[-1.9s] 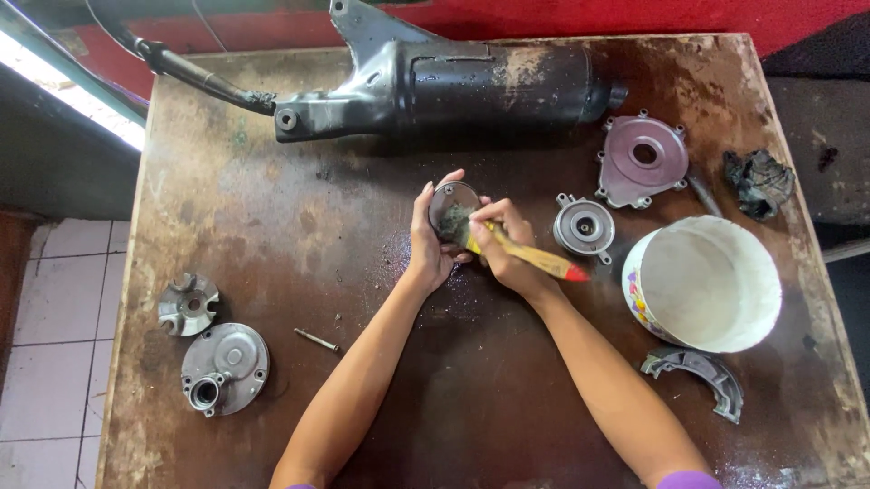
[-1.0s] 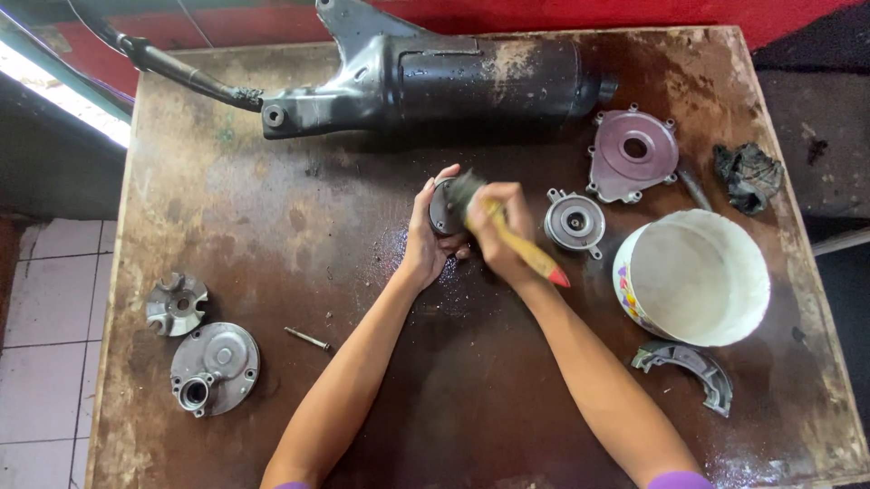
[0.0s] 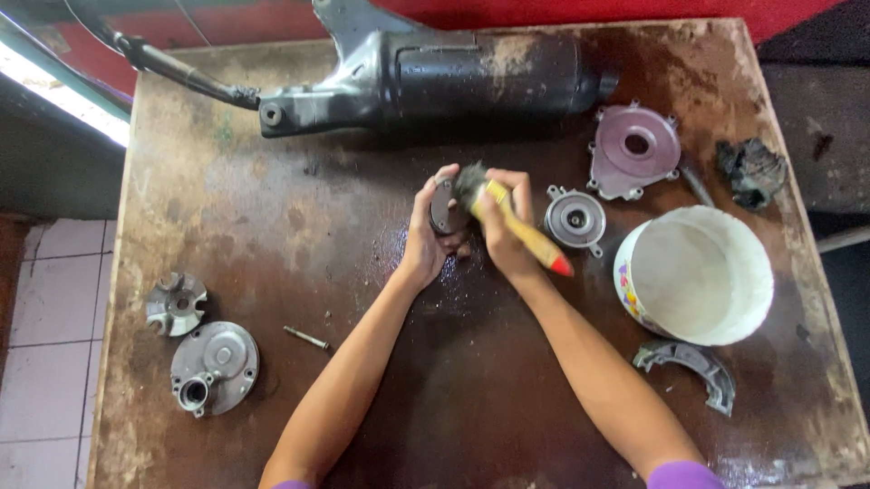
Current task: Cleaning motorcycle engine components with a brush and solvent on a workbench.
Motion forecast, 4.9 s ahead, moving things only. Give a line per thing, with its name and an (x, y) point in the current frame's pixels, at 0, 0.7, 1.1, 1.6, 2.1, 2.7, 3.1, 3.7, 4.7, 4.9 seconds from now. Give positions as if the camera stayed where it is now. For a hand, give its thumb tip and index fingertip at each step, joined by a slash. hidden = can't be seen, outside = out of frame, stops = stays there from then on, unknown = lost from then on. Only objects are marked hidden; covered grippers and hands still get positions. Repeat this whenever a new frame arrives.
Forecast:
yellow paintbrush with red tip: (514, 224) (508, 235) (492, 263) (502, 252) (497, 251) (510, 232) (498, 255) (512, 233) (500, 236) (511, 239)
right hand: (485, 200)/(487, 187) (473, 207)/(477, 195) (461, 224)/(465, 209) (473, 216)/(476, 203) (464, 218)/(469, 208) (474, 207)/(477, 195) (469, 216)/(472, 206) (474, 203)/(474, 194) stops

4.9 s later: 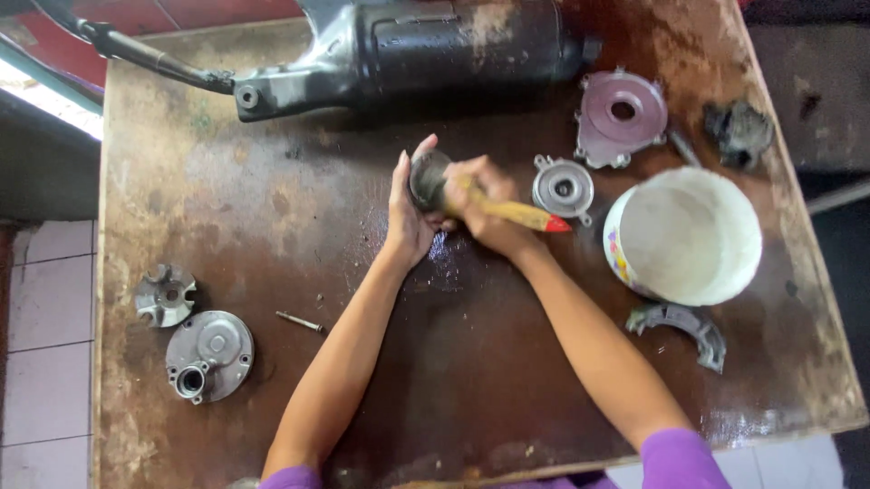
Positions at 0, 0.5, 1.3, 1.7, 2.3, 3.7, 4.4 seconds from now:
yellow paintbrush with red tip: (495, 206) (747, 221) (498, 170) (468, 202) (490, 179) (493, 212) (479, 212)
left hand: (397, 153)/(430, 136) (397, 145)/(435, 134) (389, 150)/(435, 130) (396, 158)/(427, 135) (405, 155)/(414, 124) (378, 155)/(417, 146) (370, 160)/(423, 144)
right hand: (452, 177)/(454, 165) (686, 192)/(689, 198) (455, 155)/(454, 142) (429, 191)/(425, 177) (445, 169)/(445, 156) (438, 200)/(438, 191) (433, 200)/(434, 191)

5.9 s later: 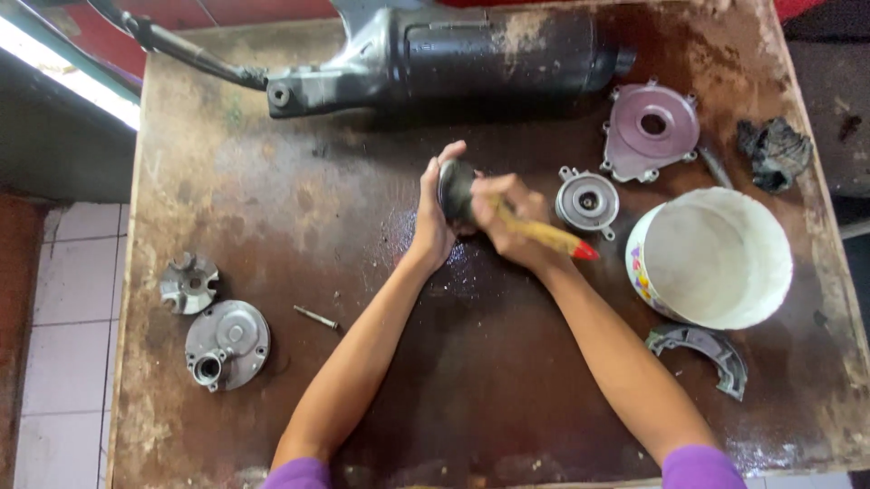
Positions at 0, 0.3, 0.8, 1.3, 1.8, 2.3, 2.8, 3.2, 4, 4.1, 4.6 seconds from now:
yellow paintbrush with red tip: (519, 225) (515, 210) (522, 220) (517, 223) (504, 234) (514, 224) (517, 228) (533, 204) (515, 231) (522, 209) (525, 215)
left hand: (430, 161)/(461, 142) (429, 153)/(454, 133) (444, 161)/(443, 166) (435, 162)/(455, 165) (432, 158)/(468, 154) (433, 161)/(469, 153) (440, 161)/(473, 155) (444, 160)/(482, 156) (438, 162)/(476, 154) stops
right hand: (473, 209)/(475, 196) (471, 201)/(469, 191) (481, 195)/(486, 184) (495, 177)/(493, 175) (480, 188)/(485, 188) (489, 187)/(495, 187) (484, 188)/(490, 185) (515, 169)/(515, 167) (487, 190)/(488, 183) (473, 196)/(472, 192) (479, 196)/(479, 195)

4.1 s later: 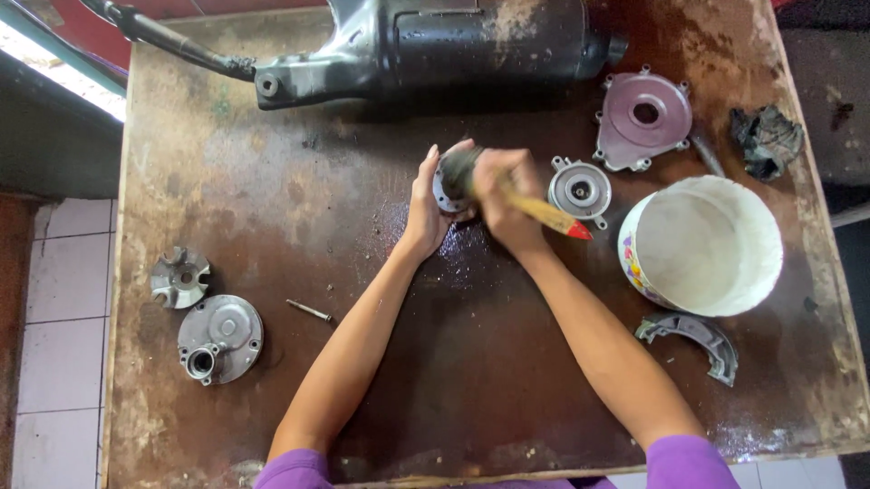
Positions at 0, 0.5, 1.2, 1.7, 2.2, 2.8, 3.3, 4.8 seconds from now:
yellow paintbrush with red tip: (517, 201) (519, 207) (508, 214) (510, 224) (507, 229) (534, 195) (526, 195) (520, 208)
right hand: (467, 187)/(466, 183) (473, 188)/(473, 187) (458, 198)/(463, 187) (458, 206)/(467, 193) (460, 207)/(467, 193) (500, 170)/(497, 169) (491, 168)/(493, 167) (488, 176)/(492, 173)

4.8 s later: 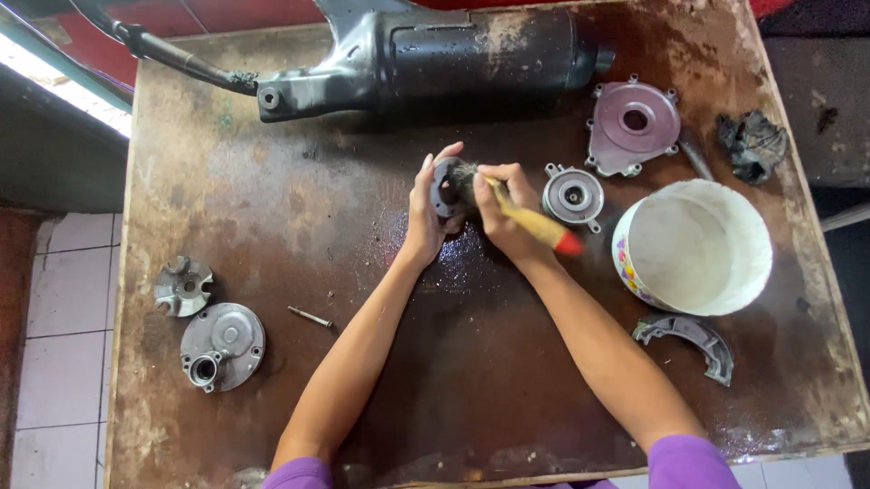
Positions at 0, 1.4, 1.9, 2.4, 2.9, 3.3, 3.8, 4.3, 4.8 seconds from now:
yellow paintbrush with red tip: (511, 212) (530, 199) (527, 196) (519, 201) (520, 201) (507, 220) (506, 220) (511, 214) (505, 226)
right hand: (479, 181)/(483, 178) (488, 184)/(489, 184) (490, 177)/(484, 180) (480, 184)/(476, 185) (478, 185)/(478, 187) (469, 196)/(474, 192) (462, 201)/(468, 195) (471, 193)/(476, 190) (464, 201)/(475, 191)

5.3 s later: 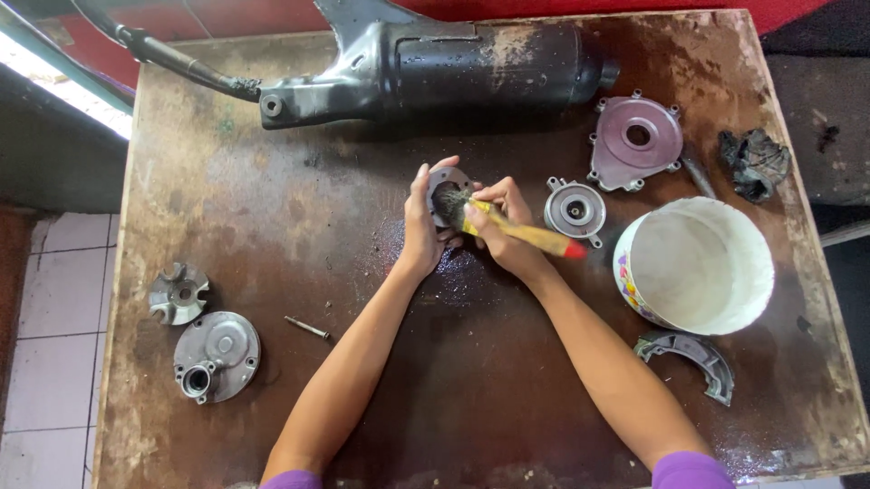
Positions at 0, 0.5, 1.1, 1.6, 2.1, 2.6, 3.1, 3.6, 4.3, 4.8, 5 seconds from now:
round gray metal disc with holes: (450, 196) (444, 195) (442, 184) (444, 184) (456, 188) (468, 190) (457, 183) (448, 191) stops
yellow paintbrush with red tip: (508, 228) (512, 234) (529, 205) (525, 205) (510, 222) (640, 233) (715, 228) (512, 192) (520, 189) (530, 211) (521, 214)
left hand: (421, 168)/(455, 158) (409, 168)/(450, 159) (411, 163)/(447, 152) (413, 158)/(450, 145) (426, 162)/(460, 149) (454, 162)/(471, 149) (418, 152)/(463, 142) (416, 163)/(454, 151) (422, 161)/(459, 152) (418, 162)/(455, 151) (415, 161)/(452, 150)
right hand: (469, 208)/(481, 197) (472, 211)/(479, 207) (495, 186)/(499, 183) (496, 176)/(499, 176) (483, 185)/(490, 181) (595, 193)/(603, 201) (671, 186)/(677, 190) (470, 168)/(474, 168) (481, 166)/(483, 165) (506, 179)/(505, 177) (498, 186)/(498, 184)

